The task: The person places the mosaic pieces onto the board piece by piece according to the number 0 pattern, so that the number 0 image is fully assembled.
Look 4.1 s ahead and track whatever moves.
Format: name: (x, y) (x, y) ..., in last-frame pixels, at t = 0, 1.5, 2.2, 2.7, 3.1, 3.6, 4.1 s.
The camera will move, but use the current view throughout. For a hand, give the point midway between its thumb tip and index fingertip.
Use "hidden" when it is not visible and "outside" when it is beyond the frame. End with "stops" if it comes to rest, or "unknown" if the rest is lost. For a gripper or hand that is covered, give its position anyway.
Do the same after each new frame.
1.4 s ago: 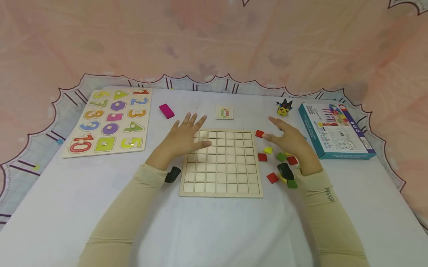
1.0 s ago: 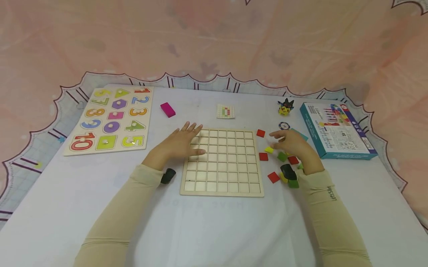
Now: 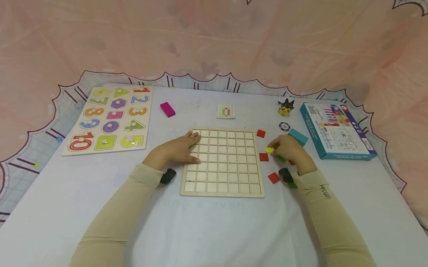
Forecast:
yellow quarter-circle tile: (270, 150) (224, 142) (214, 141) stops
right hand: (265, 149) (220, 139) (210, 139) (210, 140) (228, 135) (270, 141) (282, 151)

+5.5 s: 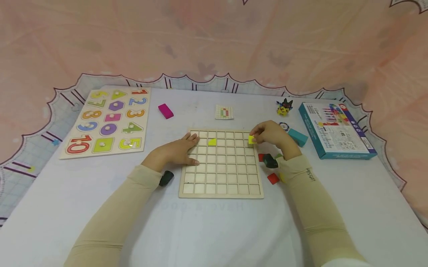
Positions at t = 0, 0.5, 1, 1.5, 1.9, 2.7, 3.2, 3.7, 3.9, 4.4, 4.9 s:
yellow quarter-circle tile: (251, 139) (231, 142) stops
red square tile: (261, 157) (261, 157) (261, 157) (261, 157) (261, 157) (261, 157) (262, 157) (264, 156) (265, 152) (250, 147) (229, 143)
right hand: (248, 138) (226, 140) (225, 142) (244, 135) (264, 140) (266, 154) (255, 156) (259, 155) (261, 151) (246, 145) (223, 141)

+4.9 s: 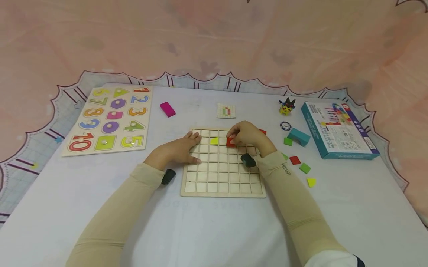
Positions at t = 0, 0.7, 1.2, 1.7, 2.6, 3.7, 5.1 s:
red square tile: (295, 160) (295, 160) (295, 160) (295, 160) (294, 159) (293, 159) (234, 148)
right hand: (225, 140) (217, 138) (217, 139) (238, 134) (287, 158) (288, 157) (228, 146)

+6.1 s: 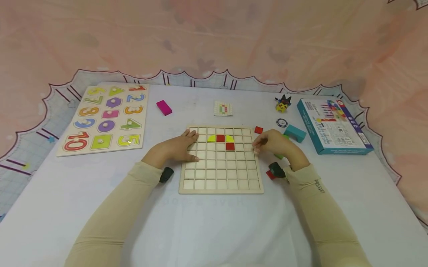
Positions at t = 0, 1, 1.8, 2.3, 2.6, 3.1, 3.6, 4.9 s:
red square tile: (271, 174) (271, 173) (271, 168) (250, 157) (239, 153) (232, 154) stops
right hand: (251, 149) (266, 174) (267, 166) (246, 155) (235, 151) (227, 152) (228, 152) (254, 126)

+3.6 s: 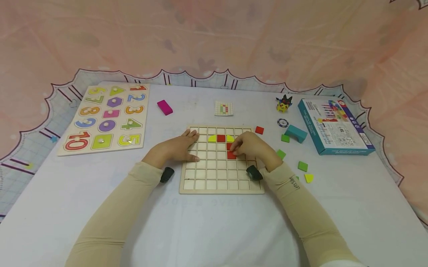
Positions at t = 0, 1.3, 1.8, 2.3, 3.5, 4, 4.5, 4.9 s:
red square tile: (259, 130) (259, 130) (258, 130) (260, 132) (233, 163) stops
right hand: (228, 152) (255, 126) (252, 131) (257, 131) (228, 162) (225, 162) (239, 154) (264, 158)

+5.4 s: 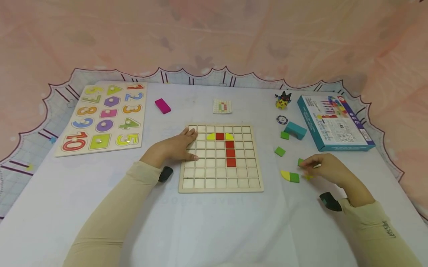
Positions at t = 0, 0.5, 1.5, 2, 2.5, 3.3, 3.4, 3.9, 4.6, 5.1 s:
yellow quarter-circle tile: (308, 177) (308, 174) (300, 176) (261, 171) (235, 172) stops
right hand: (296, 169) (298, 175) (293, 174) (258, 168) (229, 170) (224, 171) (225, 170) (257, 163) (287, 175) (285, 177)

